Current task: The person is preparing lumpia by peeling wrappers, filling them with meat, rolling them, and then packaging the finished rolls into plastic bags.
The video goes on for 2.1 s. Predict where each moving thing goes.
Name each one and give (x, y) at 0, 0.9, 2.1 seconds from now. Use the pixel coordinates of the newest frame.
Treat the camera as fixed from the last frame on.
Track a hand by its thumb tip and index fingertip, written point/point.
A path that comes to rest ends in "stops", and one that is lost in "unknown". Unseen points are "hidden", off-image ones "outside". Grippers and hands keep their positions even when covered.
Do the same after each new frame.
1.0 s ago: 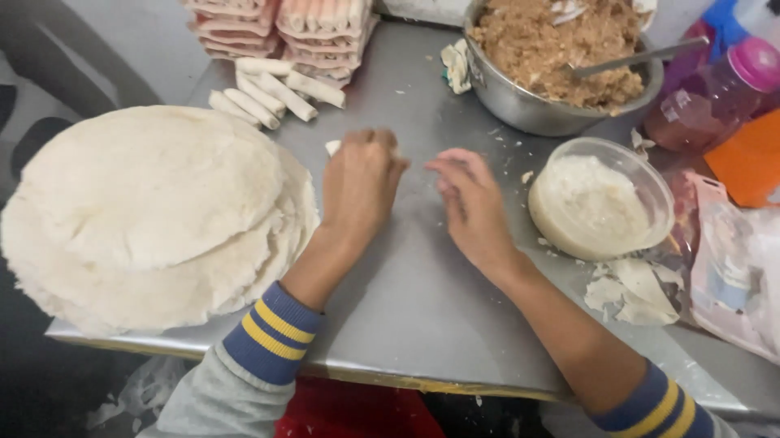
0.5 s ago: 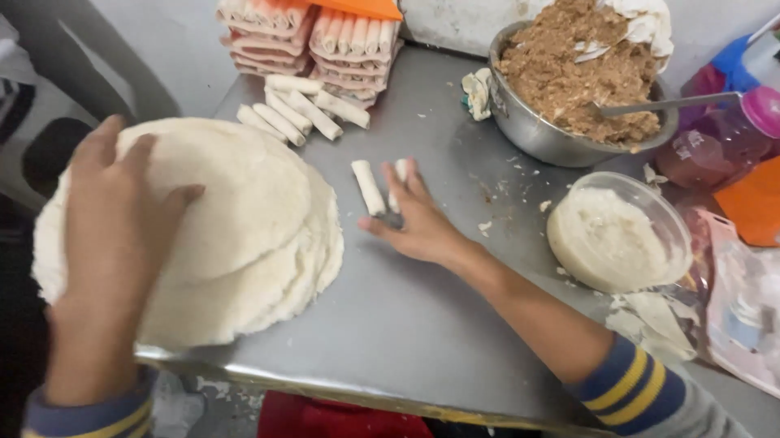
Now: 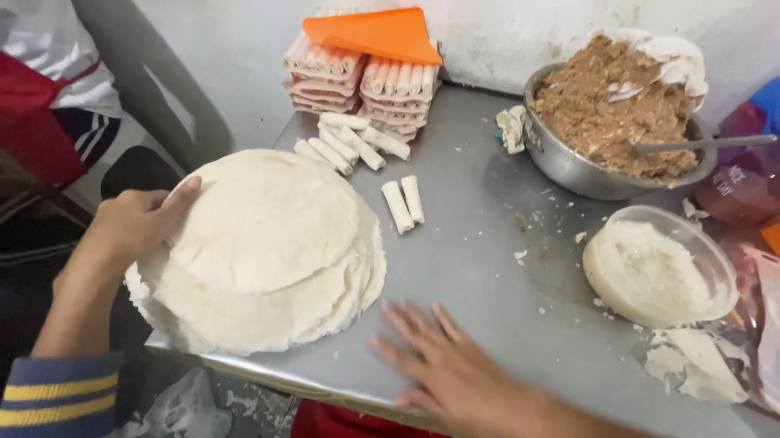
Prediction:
small stack of lumpia wrappers: (261, 220) (465, 328) hidden
left hand: (194, 182)/(176, 236) (468, 391)/(447, 326) unknown
right hand: (389, 400)/(366, 340) (529, 362)/(507, 329) (530, 340)/(512, 310)

